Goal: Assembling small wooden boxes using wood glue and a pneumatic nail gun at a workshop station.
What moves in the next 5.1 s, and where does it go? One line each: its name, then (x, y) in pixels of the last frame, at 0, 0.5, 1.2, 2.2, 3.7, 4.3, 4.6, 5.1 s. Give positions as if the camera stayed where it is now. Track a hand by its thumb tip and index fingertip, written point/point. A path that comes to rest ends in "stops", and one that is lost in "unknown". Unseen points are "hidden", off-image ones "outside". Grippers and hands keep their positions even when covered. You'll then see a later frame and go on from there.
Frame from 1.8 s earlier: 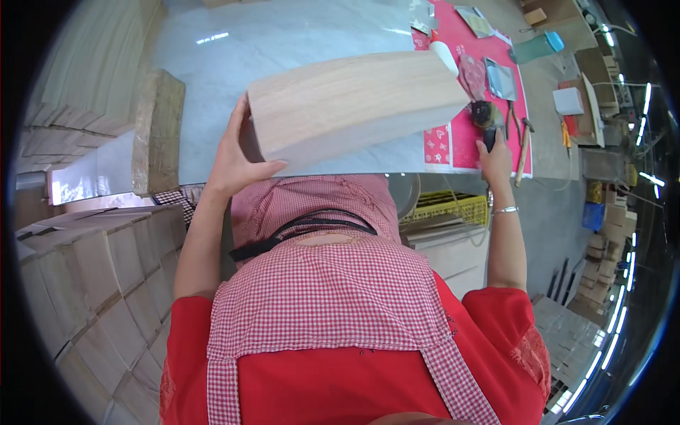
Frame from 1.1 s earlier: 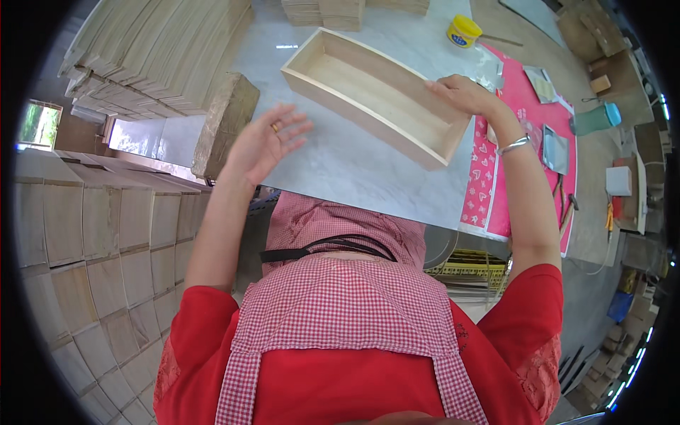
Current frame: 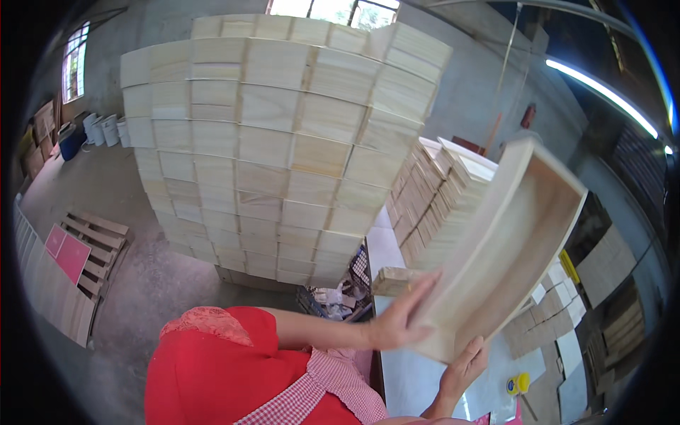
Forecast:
long open wooden box: (497, 255) (343, 6) (354, 33) hidden hidden hidden hidden hidden
bundle of small wooden panels: (548, 303) (548, 303) (548, 303) (548, 303) (527, 294) (473, 355) (438, 377) (439, 377)
left hand: (432, 334)/(432, 274) outside (336, 4)/(334, 9) (302, 44)/(310, 42) (537, 282)/(529, 288) (468, 348)/(487, 331) (416, 379)/(454, 349) (415, 386)/(453, 349)
right hand: (480, 334)/(477, 322) (433, 327)/(432, 315) (416, 337)/(416, 330) (404, 349)/(410, 341) (545, 293)/(527, 306) (467, 354)/(500, 351) (418, 381)/(462, 379) (419, 393)/(446, 384)

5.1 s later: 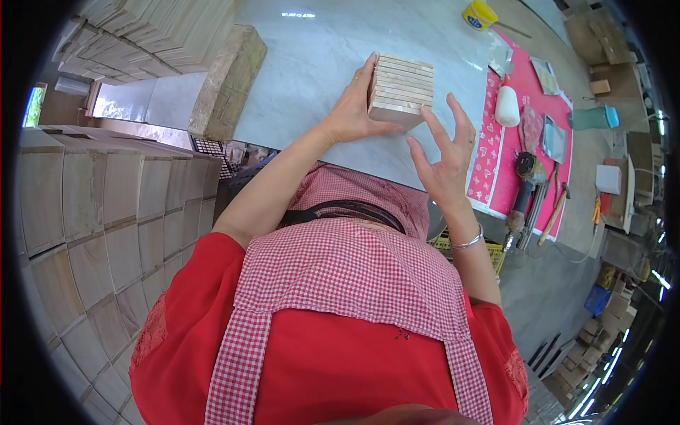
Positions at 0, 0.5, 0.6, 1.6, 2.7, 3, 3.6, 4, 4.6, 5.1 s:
bundle of small wooden panels: (401, 91) (401, 90) (402, 90) (403, 81) (398, 82) (396, 94) (395, 82) (404, 91) (409, 82) (402, 72)
small square wooden panel: hidden hidden hidden hidden (406, 60) outside hidden hidden hidden hidden
left hand: (396, 130)/(372, 53) (397, 132)/(371, 53) (397, 132)/(372, 53) (395, 131)/(373, 54) (398, 131)/(379, 61) (397, 144)/(383, 79) (395, 137)/(383, 70) (395, 136)/(379, 71) (400, 119)/(387, 62) (397, 120)/(386, 66)
right hand: (412, 141)/(425, 108) (411, 139)/(423, 114) (409, 139)/(423, 113) (400, 121)/(419, 93) (431, 47)/(425, 49) outside (465, 37)/(447, 22) (414, 126)/(429, 86) (395, 114)/(421, 70) (377, 113)/(403, 61)

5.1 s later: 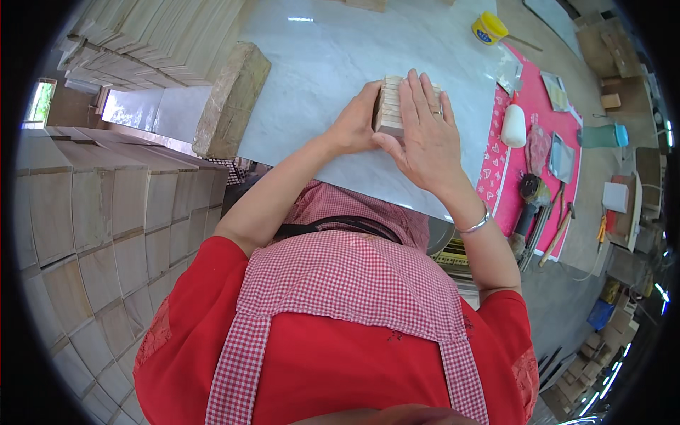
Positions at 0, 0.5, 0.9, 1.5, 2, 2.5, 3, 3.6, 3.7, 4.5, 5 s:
bundle of small wooden panels: (397, 106) (419, 106) (412, 105) (421, 106) (413, 118) stops
white glue bottle with red nozzle: (513, 124) (513, 124) (513, 124) (511, 122) (540, 121) (479, 106) (468, 99) (509, 116) (495, 113) (511, 120) (491, 107)
left hand: (399, 142)/(389, 85) (402, 127)/(412, 78) (400, 127)/(406, 81) (414, 140)/(402, 80) (406, 153)/(396, 94) stops
right hand: (378, 137)/(405, 84) (411, 127)/(438, 83) (403, 123)/(425, 84) (504, 121)/(529, 120) (533, 121)/(544, 126) (483, 111)/(507, 91) (468, 106)/(494, 78) (508, 118)/(533, 99) (497, 116)/(522, 95) (512, 119)/(534, 102) (494, 107)/(515, 89)

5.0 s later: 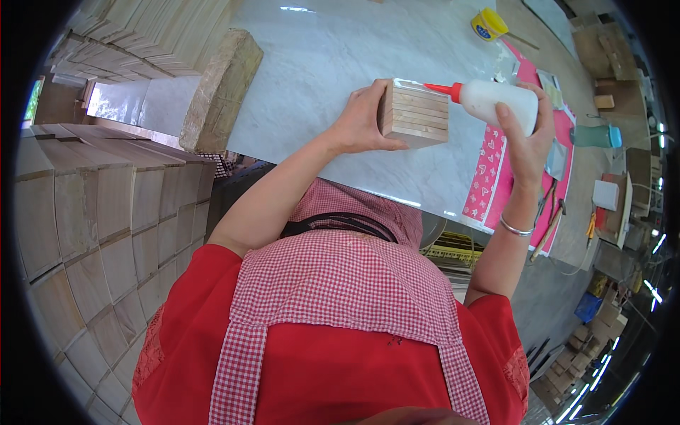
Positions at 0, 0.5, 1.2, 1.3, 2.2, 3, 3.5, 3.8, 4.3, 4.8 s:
white glue bottle with red nozzle: (494, 104) (478, 105) (509, 120) (491, 112) (505, 123) (512, 129) (472, 115) (496, 125) (484, 127) (505, 136)
right hand: (498, 105)/(519, 87) (482, 107)/(503, 85) (513, 118)/(532, 103) (496, 114)/(516, 95) (511, 123)/(527, 103) (516, 129)/(534, 112) (478, 116)/(496, 90) (500, 127)/(517, 103) (491, 127)/(512, 104) (509, 136)/(528, 115)

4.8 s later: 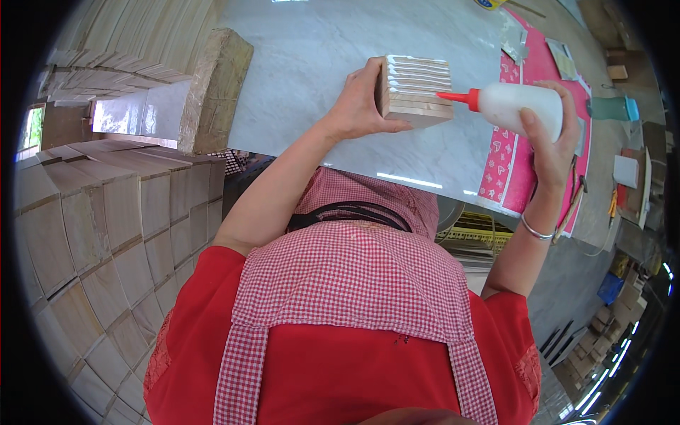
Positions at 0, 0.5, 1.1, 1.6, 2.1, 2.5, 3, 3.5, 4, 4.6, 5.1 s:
bundle of small wooden panels: (415, 89) (414, 89) (415, 89) hidden hidden hidden (417, 85) (406, 97) (472, 40) (492, 13) (492, 15)
white glue bottle with red nozzle: (516, 109) (482, 100) (526, 118) (485, 107) (523, 122) (480, 115) (534, 130) (527, 98) (523, 92) stops
right hand: (520, 109)/(540, 85) (487, 102)/(505, 71) (531, 118)/(550, 95) (490, 111)/(506, 77) (528, 124)/(547, 99) (486, 119)/(507, 84) (540, 133)/(555, 113) (519, 104)/(535, 112) (462, 78)/(486, 42) (477, 51)/(506, 39) (489, 75)/(490, 66)

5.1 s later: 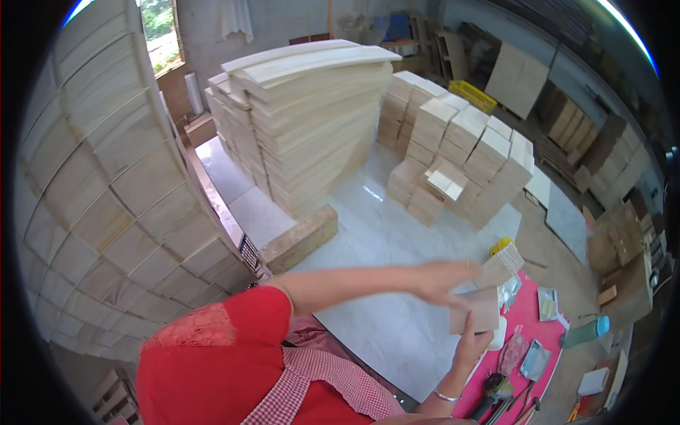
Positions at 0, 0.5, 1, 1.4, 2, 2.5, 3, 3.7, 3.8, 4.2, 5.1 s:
small square wooden panel: (475, 310) (450, 329) (444, 334) (447, 346) (436, 349) (430, 352) (411, 346) (415, 357) (417, 360) (419, 357) (401, 339)
long thin wooden plank: (317, 60) (315, 56) (371, 69) (383, 218) (337, 276) (337, 279) (338, 279) (338, 279) (338, 279) (338, 279) (345, 282)
left hand: (467, 294)/(485, 260) (353, 73)/(328, 54) (369, 96)/(386, 36) (372, 235)/(407, 186) (321, 286)/(337, 278) (315, 292)/(331, 284) (378, 358)/(398, 323) (389, 365)/(399, 361) (390, 368)/(401, 364) (393, 363)/(403, 357) (377, 336)/(408, 303)
right hand: (473, 314)/(477, 308) (448, 332)/(454, 326) (442, 337)/(447, 331) (446, 348)/(450, 343) (433, 352)/(435, 347) (433, 355)/(430, 349) (409, 351)/(411, 343) (404, 366)/(429, 346) (407, 369)/(432, 347) (408, 361)/(438, 344) (386, 340)/(417, 327)

